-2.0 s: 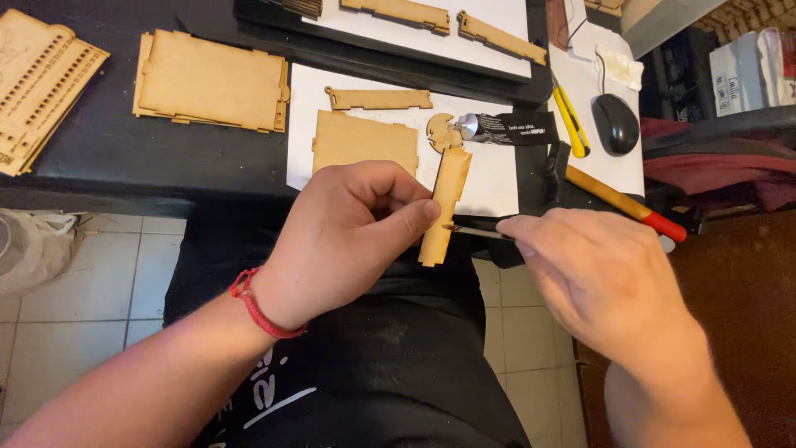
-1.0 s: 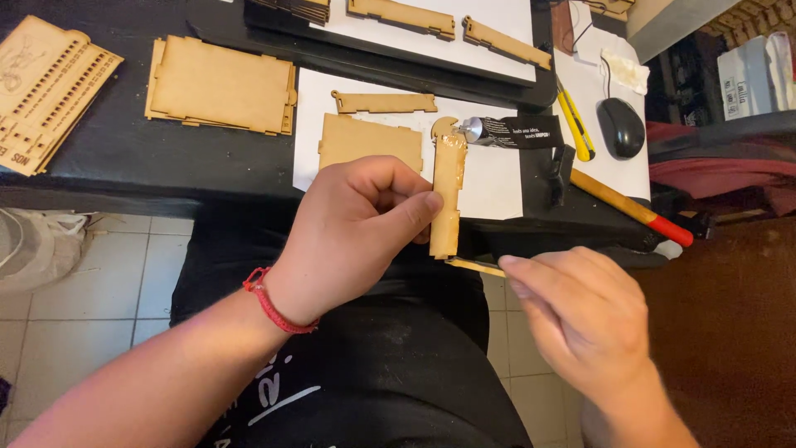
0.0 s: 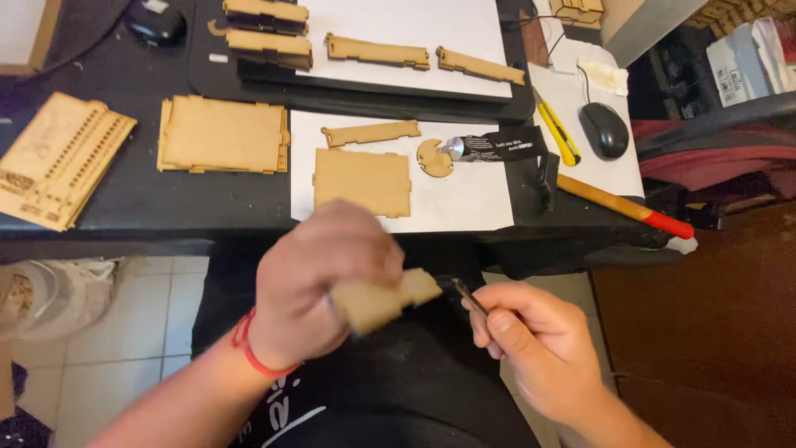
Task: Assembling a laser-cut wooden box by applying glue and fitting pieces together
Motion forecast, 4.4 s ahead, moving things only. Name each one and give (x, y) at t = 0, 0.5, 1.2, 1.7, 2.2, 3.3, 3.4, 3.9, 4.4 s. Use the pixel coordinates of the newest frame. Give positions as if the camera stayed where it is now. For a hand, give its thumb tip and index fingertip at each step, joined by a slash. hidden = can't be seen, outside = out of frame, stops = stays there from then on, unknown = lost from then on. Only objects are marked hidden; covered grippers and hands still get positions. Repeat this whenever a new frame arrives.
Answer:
short tabbed wooden strip: (386, 300) (415, 376) (420, 380) (424, 383) (392, 220) (416, 231) (419, 237) (420, 244) (424, 247)
thin wooden glue applicator stick: (479, 309) (499, 315) (494, 304) (498, 295) (508, 280) (475, 270) (474, 269) (473, 273) (480, 261)
left hand: (363, 287)/(396, 281) (389, 352)/(416, 349) (400, 363)/(422, 360) (404, 366)/(421, 362) (384, 234)/(383, 242) (405, 235)/(398, 261) (407, 240)/(395, 268) (408, 246)/(392, 276) (412, 248)/(401, 276)
right hand: (498, 317)/(476, 302) (507, 321)/(498, 302) (504, 305)/(493, 293) (510, 300)/(496, 284) (513, 290)/(509, 273) (503, 254)/(493, 264) (505, 250)/(491, 258) (503, 261)/(485, 259) (521, 259)/(493, 251)

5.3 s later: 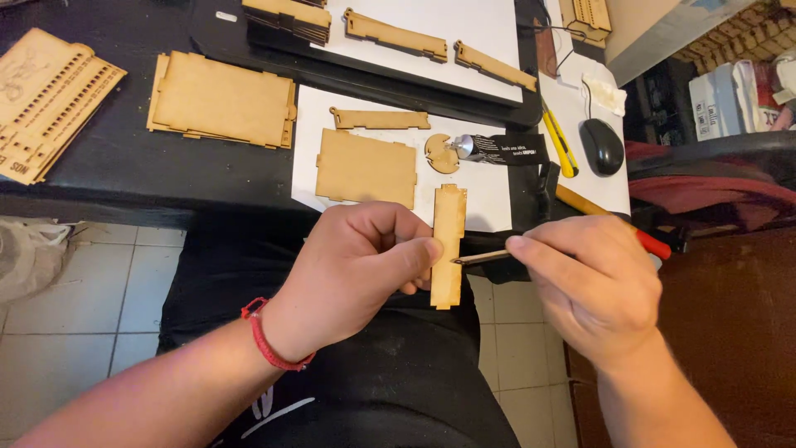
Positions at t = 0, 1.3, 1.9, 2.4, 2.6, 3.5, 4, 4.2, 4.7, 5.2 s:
short tabbed wooden strip: (448, 246) (447, 255) (384, 183) (323, 146) (320, 151) (330, 158) (335, 160) (331, 162) (326, 158) (337, 152)
thin wooden glue applicator stick: (498, 255) (476, 251) (488, 191) (471, 178) (483, 186) stops
left hand: (437, 245)/(423, 269) (438, 254)/(424, 273) (373, 188)/(366, 205) (314, 149)/(303, 166) (306, 153)/(299, 168) (325, 157)/(314, 170) (330, 159)/(321, 180) (328, 158)/(315, 180) (323, 159)/(306, 172) (346, 159)/(317, 173)
right hand: (535, 247)/(514, 244) (492, 242)/(477, 235) (502, 199)/(497, 188) (473, 178)/(475, 170) (428, 205)/(437, 184) (373, 233)/(374, 184) (376, 236)/(371, 185) (377, 236)/(372, 186) (376, 234)/(368, 185) (379, 235)/(386, 171)

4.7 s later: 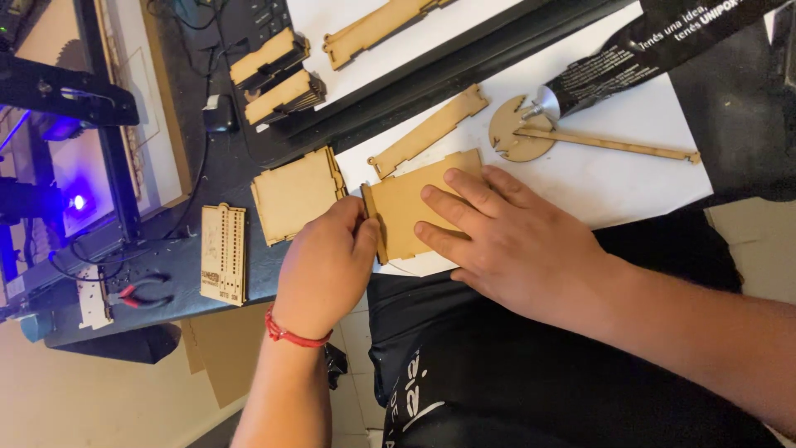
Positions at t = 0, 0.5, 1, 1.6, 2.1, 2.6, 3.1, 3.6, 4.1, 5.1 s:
short tabbed wooden strip: (372, 217) (371, 214) (380, 232) (383, 223) (376, 214) (376, 227) (376, 227) (365, 229) (372, 228) (387, 228)
rectangular tabbed wooden panel: (429, 205) (428, 210) (430, 216) (432, 213) (429, 214) (429, 215) (436, 213) (420, 221) (423, 217) (451, 200)
left hand: (366, 222)/(360, 240) (383, 216)/(359, 248) (373, 231)/(360, 259) (395, 230)/(374, 239) (386, 225)/(377, 241) (370, 230)/(372, 254) (374, 228)/(366, 263) (369, 236)/(353, 270) (370, 240)/(379, 242) (396, 236)/(378, 215)
right hand: (457, 273)/(422, 228) (451, 283)/(420, 218) (463, 240)/(444, 213) (445, 227)/(435, 206) (444, 221)/(441, 210) (448, 221)/(448, 223) (474, 238)/(453, 175) (475, 187)/(464, 130) (463, 188)/(457, 109) (512, 192)/(479, 168)

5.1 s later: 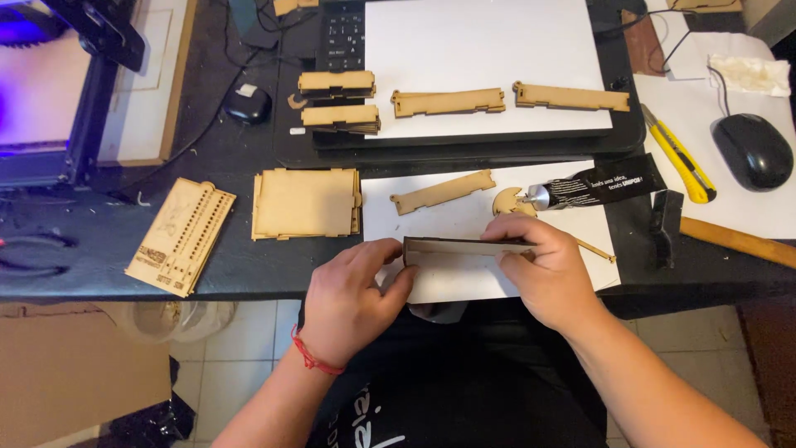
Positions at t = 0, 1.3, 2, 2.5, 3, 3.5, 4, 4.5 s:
thin wooden glue applicator stick: (587, 248) (587, 248) (587, 248) (587, 248) (587, 248) (565, 235) (551, 233) (552, 222)
long wooden strip with ring end: (443, 192) (443, 192) (436, 197) (427, 178) (447, 398) (326, 353) (458, 160) (484, 176)
left hand: (411, 267)/(401, 246) (415, 277)/(404, 236) (356, 257)/(357, 252) (355, 262)/(361, 252) outside/(420, 362) (304, 358)/(331, 316) (518, 199)/(508, 166) (510, 208)/(519, 179)
right hand: (504, 258)/(488, 234) (541, 251)/(534, 217) (462, 197)/(475, 190) (453, 177)/(466, 177) (469, 408)/(461, 394) (578, 242)/(577, 223) (561, 240)/(567, 246) (566, 228)/(570, 241)

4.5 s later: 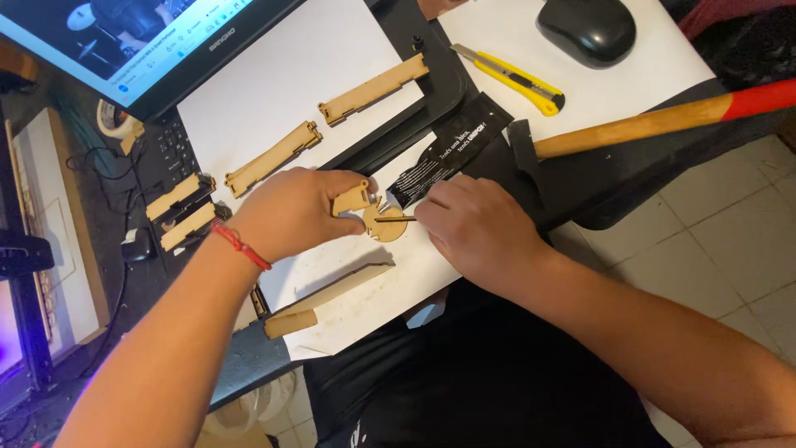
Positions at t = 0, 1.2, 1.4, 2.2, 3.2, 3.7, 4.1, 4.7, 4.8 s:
thin wooden glue applicator stick: (410, 219) (412, 230) (413, 233) (438, 223) (408, 318) outside outside outside (385, 430)
long wooden strip with ring end: (346, 200) (351, 208) (351, 208) (307, 198) (196, 435) (268, 421) outside (313, 440) (297, 432)
left hand: (361, 229)/(366, 192) (370, 232)/(369, 202) (371, 231)/(369, 202) (340, 223)/(330, 181) (145, 424)/(217, 362) (243, 420)/(243, 385) outside/(303, 436) outside outside
right hand: (429, 215)/(437, 226) (429, 228)/(439, 246) (430, 227)/(442, 247) (457, 222)/(452, 226) (454, 318)/(449, 301) outside outside/(374, 442) (402, 441)/(395, 415) (419, 422)/(416, 396)

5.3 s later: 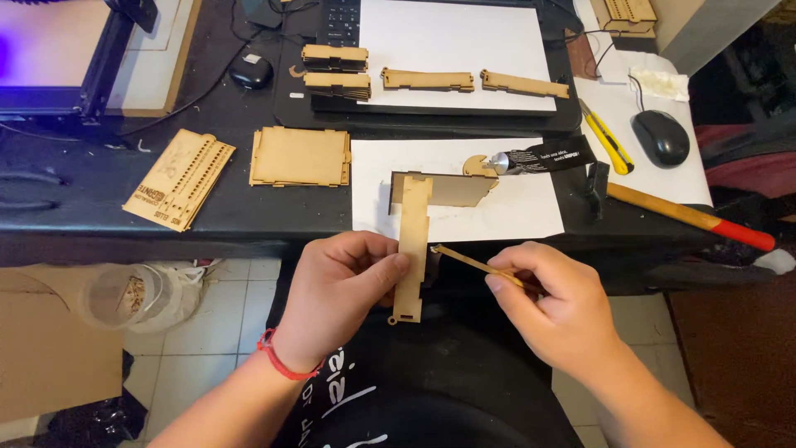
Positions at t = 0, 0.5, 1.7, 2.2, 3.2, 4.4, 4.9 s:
thin wooden glue applicator stick: (483, 266) (480, 265) (486, 281) (499, 289) (515, 245) (530, 214) (539, 219)
long wooden strip with ring end: (412, 250) (414, 250) (424, 249) (433, 244) (445, 253) (447, 267) (448, 268)
left hand: (405, 259)/(404, 270) (408, 260)/(408, 272) (414, 260)/(410, 273) (423, 253)/(420, 270) (434, 263)/(431, 281) (434, 275)/(431, 294) (435, 277)/(432, 294)
right hand: (496, 277)/(493, 273) (488, 274)/(488, 272) (499, 289)/(498, 284) (512, 297)/(508, 296) (527, 252)/(526, 245) (545, 219)/(542, 210) (556, 223)/(554, 215)

